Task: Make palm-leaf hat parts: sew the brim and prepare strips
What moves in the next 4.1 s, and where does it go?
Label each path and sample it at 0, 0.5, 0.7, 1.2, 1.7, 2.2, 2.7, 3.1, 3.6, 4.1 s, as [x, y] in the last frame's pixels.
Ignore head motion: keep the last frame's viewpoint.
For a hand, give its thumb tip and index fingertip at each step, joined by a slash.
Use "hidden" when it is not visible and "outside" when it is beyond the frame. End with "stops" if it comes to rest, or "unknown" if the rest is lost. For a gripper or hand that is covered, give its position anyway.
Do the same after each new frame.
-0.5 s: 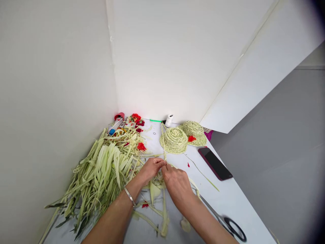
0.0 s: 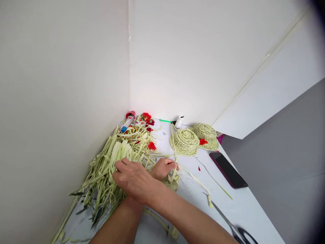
braided palm-leaf strand: [176, 160] [177, 160] [177, 160] [177, 159] [176, 158] [176, 158] [176, 159] [176, 160] [180, 158] [183, 159]
long narrow palm-leaf strip: [121, 178] [198, 226] [176, 199] [178, 195] [176, 191] [176, 194] hidden hidden hidden hidden
right hand: [118, 175]/[118, 185] [183, 179]/[181, 180] [177, 168]/[175, 170] [182, 166]/[180, 169] [181, 167]/[181, 164] [176, 164]/[176, 168] [177, 166]/[174, 166] [178, 165]/[175, 167] [183, 163]/[181, 162] [186, 165]/[183, 163]

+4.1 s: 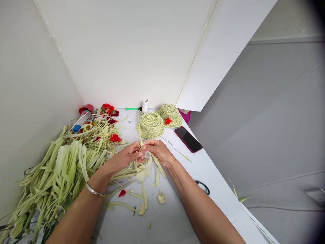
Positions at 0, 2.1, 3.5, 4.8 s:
wide palm-leaf strip: hidden hidden [116, 167] [147, 186]
right hand: [143, 148]/[143, 147] [98, 213]/[101, 220] [119, 132]/[123, 142] [140, 154]/[138, 170]

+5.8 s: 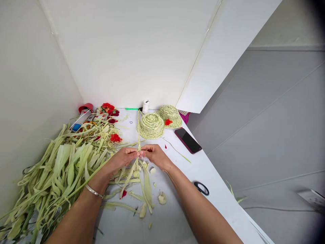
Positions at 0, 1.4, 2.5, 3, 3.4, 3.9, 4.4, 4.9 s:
wide palm-leaf strip: [147, 184] [146, 182] [136, 187] [120, 193] stops
short pale palm-leaf strip: hidden hidden hidden hidden [76, 166] [69, 140] [116, 156] [152, 168]
left hand: [142, 151]/[139, 159] [140, 157]/[137, 165] [140, 156]/[139, 164] [102, 153]/[97, 157] [84, 162]/[75, 169] [74, 147]/[69, 145] unknown

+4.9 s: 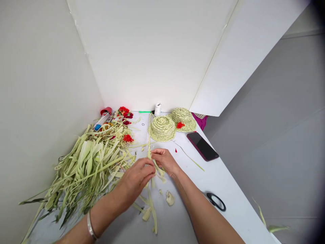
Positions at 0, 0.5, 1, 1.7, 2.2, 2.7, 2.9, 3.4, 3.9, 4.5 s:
wide palm-leaf strip: [126, 190] [125, 191] [127, 190] [125, 186] [124, 190] [123, 191] [122, 190] [122, 188] [119, 186] [129, 183]
short pale palm-leaf strip: [158, 169] [159, 174] [167, 182] [165, 178] hidden hidden hidden hidden hidden hidden
left hand: [151, 172]/[155, 173] [147, 157]/[149, 152] [153, 155]/[152, 157] [152, 156]/[146, 161] [150, 154]/[146, 163] [149, 154]/[144, 161] unknown
right hand: [150, 156]/[151, 157] [150, 156]/[150, 156] [150, 154]/[150, 156] [150, 153]/[148, 154] [151, 154]/[152, 157] [151, 162]/[148, 164] unknown

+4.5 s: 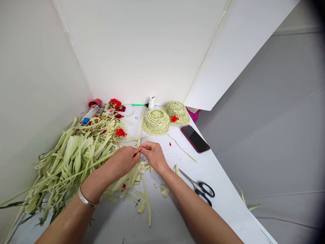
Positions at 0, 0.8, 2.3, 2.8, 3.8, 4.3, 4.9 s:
braided palm-leaf strand: [139, 144] [142, 142] [141, 145] [140, 145] [141, 151] stops
wide palm-leaf strip: [123, 179] [136, 174] hidden hidden hidden hidden hidden
left hand: [138, 154]/[136, 163] [143, 154]/[143, 155] [143, 149]/[140, 157] [140, 150]/[139, 157] outside unknown
right hand: [140, 149]/[138, 151] [143, 145]/[144, 145] unknown

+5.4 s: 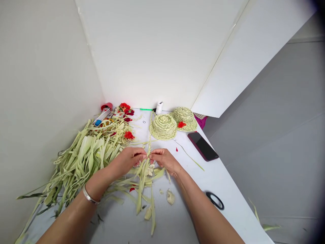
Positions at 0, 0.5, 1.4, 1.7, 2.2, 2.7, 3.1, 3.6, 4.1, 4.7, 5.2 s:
left hand: [147, 155]/[145, 163] [147, 160]/[146, 167] [146, 159]/[144, 160] [149, 155]/[146, 161] [148, 156]/[142, 160] [150, 153]/[145, 160] [148, 154]/[145, 160] [150, 154]/[144, 161] [148, 164]/[146, 172] [152, 160]/[146, 172] [149, 156]/[149, 161]
right hand: [149, 156]/[149, 159] [149, 156]/[149, 159] [149, 156]/[148, 160] [149, 156]/[149, 160] [153, 157]/[154, 162] [153, 161]/[155, 168] [150, 164]/[149, 157] [147, 158]/[150, 159] [149, 156]/[149, 157] [151, 152]/[152, 151] [150, 154]/[150, 154]

